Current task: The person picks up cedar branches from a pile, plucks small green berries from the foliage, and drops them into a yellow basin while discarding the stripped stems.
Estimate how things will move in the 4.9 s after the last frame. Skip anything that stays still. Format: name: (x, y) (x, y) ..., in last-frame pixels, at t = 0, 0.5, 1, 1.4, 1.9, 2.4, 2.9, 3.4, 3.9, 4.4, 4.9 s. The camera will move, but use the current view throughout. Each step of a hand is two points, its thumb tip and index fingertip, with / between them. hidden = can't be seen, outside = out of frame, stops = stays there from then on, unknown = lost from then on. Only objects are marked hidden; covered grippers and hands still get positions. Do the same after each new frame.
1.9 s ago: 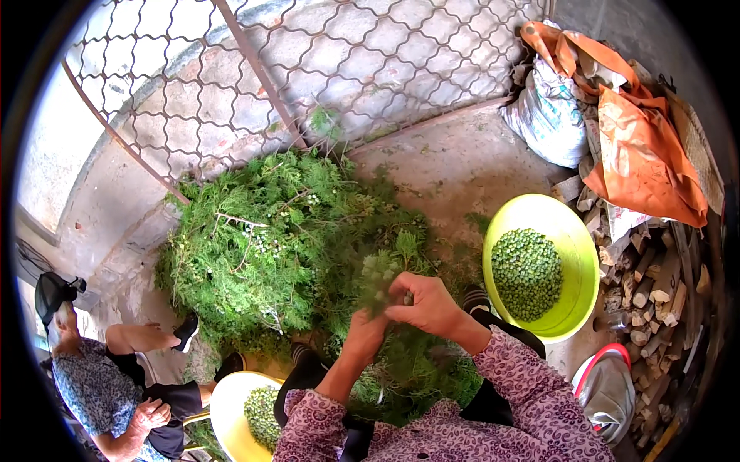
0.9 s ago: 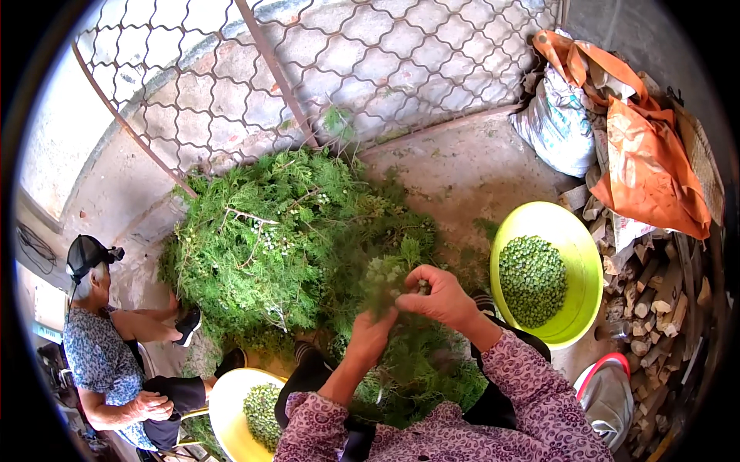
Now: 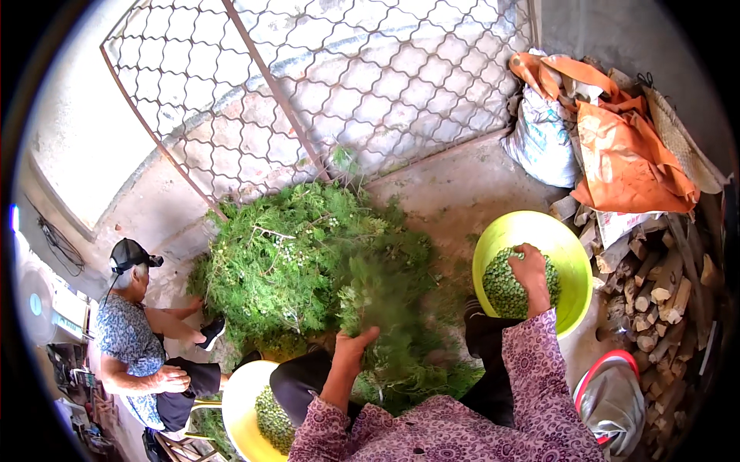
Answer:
leafy cedar branch with berries: (377, 310) (404, 335) (412, 358) (397, 344) (389, 336) (375, 346) (381, 338) (381, 337) (382, 333) (380, 334) (390, 331)
left hand: (374, 329)/(371, 318) (391, 344)/(392, 335) (399, 363)/(398, 347) (384, 355)/(384, 343) (384, 349)/(382, 339) (373, 362)/(369, 347) (385, 352)/(380, 337) (382, 353)/(377, 341) (391, 352)/(384, 337) (388, 350)/(382, 340) (403, 352)/(398, 340)
right hand: (512, 257)/(516, 248) (432, 321)/(427, 325) (417, 334)/(413, 346) (405, 342)/(405, 345) (418, 318)/(415, 326) (399, 333)/(401, 338) (399, 330)/(400, 335) (404, 329)/(402, 323) (404, 330)/(406, 329) (407, 324)/(404, 320) (408, 319)/(405, 318)

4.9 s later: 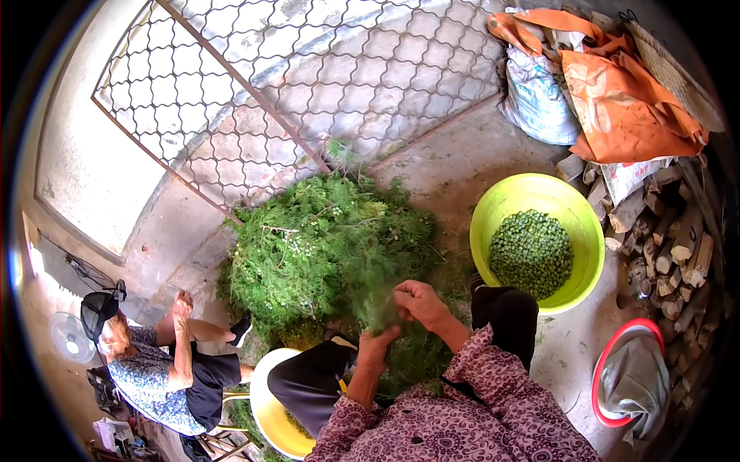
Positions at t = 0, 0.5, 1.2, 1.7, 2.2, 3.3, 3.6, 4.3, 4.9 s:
handful of small green berries: hidden (421, 282) hidden hidden (404, 322) hidden hidden hidden (465, 246)
left hand: (395, 328)/(390, 316) (379, 330)/(381, 327) (382, 329)/(383, 321) (385, 329)/(385, 322) (377, 331)/(380, 324) (384, 328)/(386, 318) (384, 329)/(384, 318) (388, 329)/(388, 322) (371, 324)/(369, 313)
right hand: (393, 294)/(392, 294) (425, 268)/(424, 269) (387, 320)/(385, 309) (387, 316)/(385, 314) (395, 310)/(390, 309) (389, 318)/(389, 314) (387, 319)/(386, 315) (384, 323)/(382, 317) (453, 246)/(451, 238)

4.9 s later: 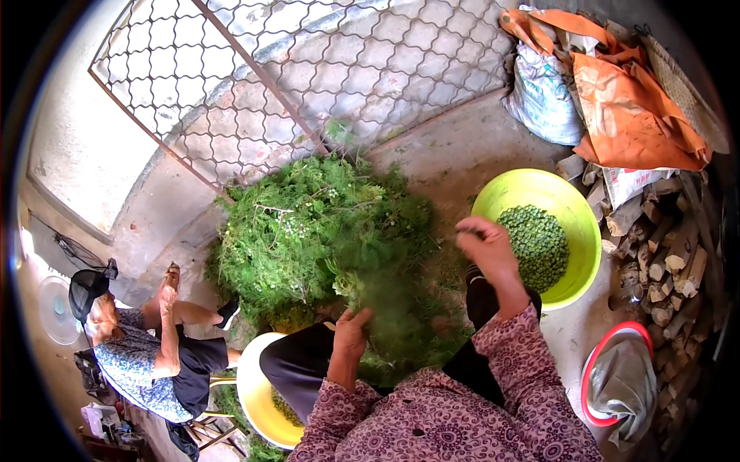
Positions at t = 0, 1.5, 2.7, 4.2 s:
leafy cedar branch with berries: (372, 293) (360, 244) (372, 246) (380, 253)
handful of small green berries: (475, 234) hidden hidden (403, 234)
left hand: (370, 310)/(368, 298) (356, 251)/(358, 253) (368, 250)/(370, 256) (376, 266)/(381, 272)
right hand: (463, 234)/(461, 226) (383, 263)/(385, 264) (389, 248)/(397, 247) (396, 221)/(390, 223)

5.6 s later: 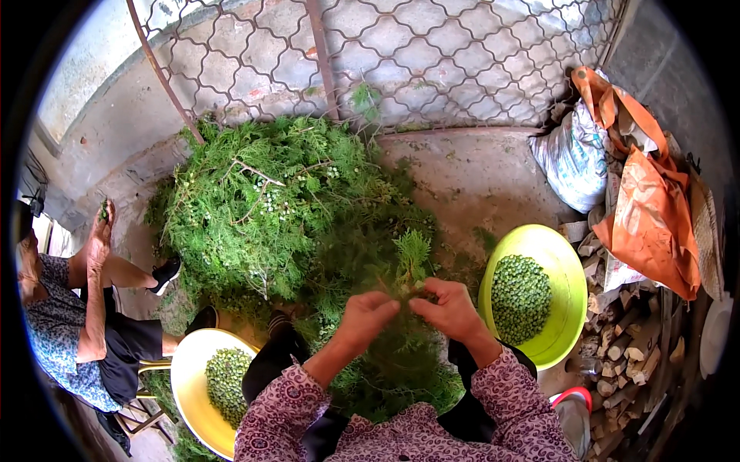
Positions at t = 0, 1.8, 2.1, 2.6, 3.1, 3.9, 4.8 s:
leafy cedar branch with berries: (404, 291) (410, 286) (401, 287) (347, 312) (317, 361) (309, 392) (130, 431)
handful of small green berries: hidden (436, 306) (495, 289) (567, 263) hidden hidden hidden
left hand: (397, 305)/(398, 308) (401, 292)/(398, 295) (393, 286)/(391, 291) (321, 260)/(317, 264) (187, 333)/(223, 346) (132, 390)/(160, 388) unknown
right hand: (416, 300)/(416, 292) (425, 281)/(425, 290) (423, 312)/(420, 312) (556, 260)/(567, 247) (533, 273)/(538, 263) (486, 300)/(483, 285) (464, 300)/(462, 286)

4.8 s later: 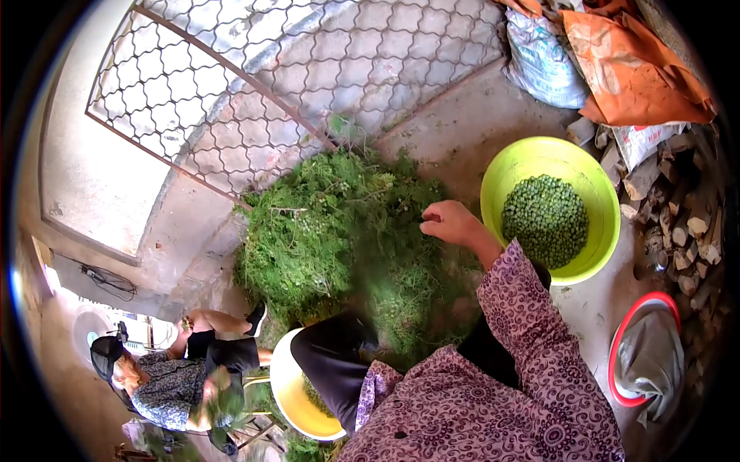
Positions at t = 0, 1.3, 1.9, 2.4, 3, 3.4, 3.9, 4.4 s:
cedar branch with pale forked stem: hidden hidden hidden (343, 228) (343, 228) (364, 228) (379, 234) (306, 221)
left hand: (143, 427)/(143, 423) (294, 261)/(298, 258) (259, 266)/(265, 259) (249, 273)/(255, 266) (250, 273)/(257, 265) (252, 268)/(257, 263) (256, 265)/(263, 259) (297, 239)/(302, 235)
right hand: (422, 228)/(426, 220) (461, 320)/(466, 316) (411, 291)/(417, 282) (377, 288)/(378, 269) (377, 242)/(388, 230) (401, 258)/(412, 255) (414, 274)/(427, 274) (384, 218)/(398, 221)

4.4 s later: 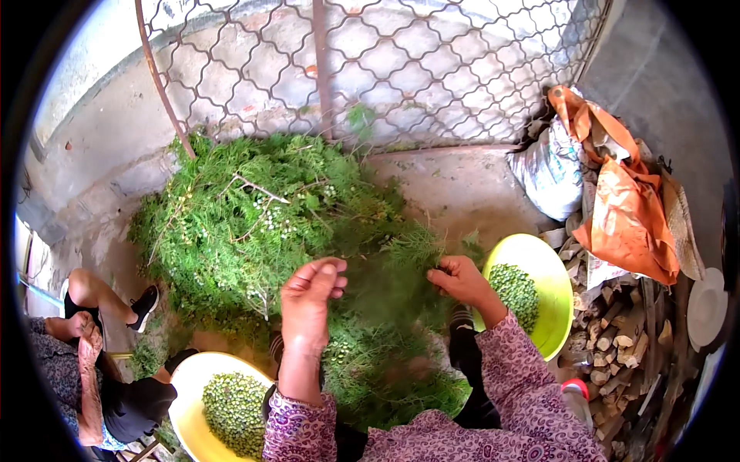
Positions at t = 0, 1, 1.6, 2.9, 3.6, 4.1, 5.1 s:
cedar branch with pale forked stem: (405, 263) (456, 265) (492, 257) (452, 244) (436, 254) (438, 248) (439, 261)
left hand: (331, 267)/(337, 261) (399, 275)/(404, 272) (417, 272)/(422, 269) (394, 254)/(390, 258) (384, 255)/(381, 260) (385, 255)/(377, 257) (371, 270)/(368, 265)
right hand: (428, 273)/(442, 282) (475, 297)/(464, 283) (464, 276)/(455, 251) (456, 280)/(458, 272) (439, 308)/(441, 303) (433, 284)/(430, 289) (440, 287)/(428, 285)

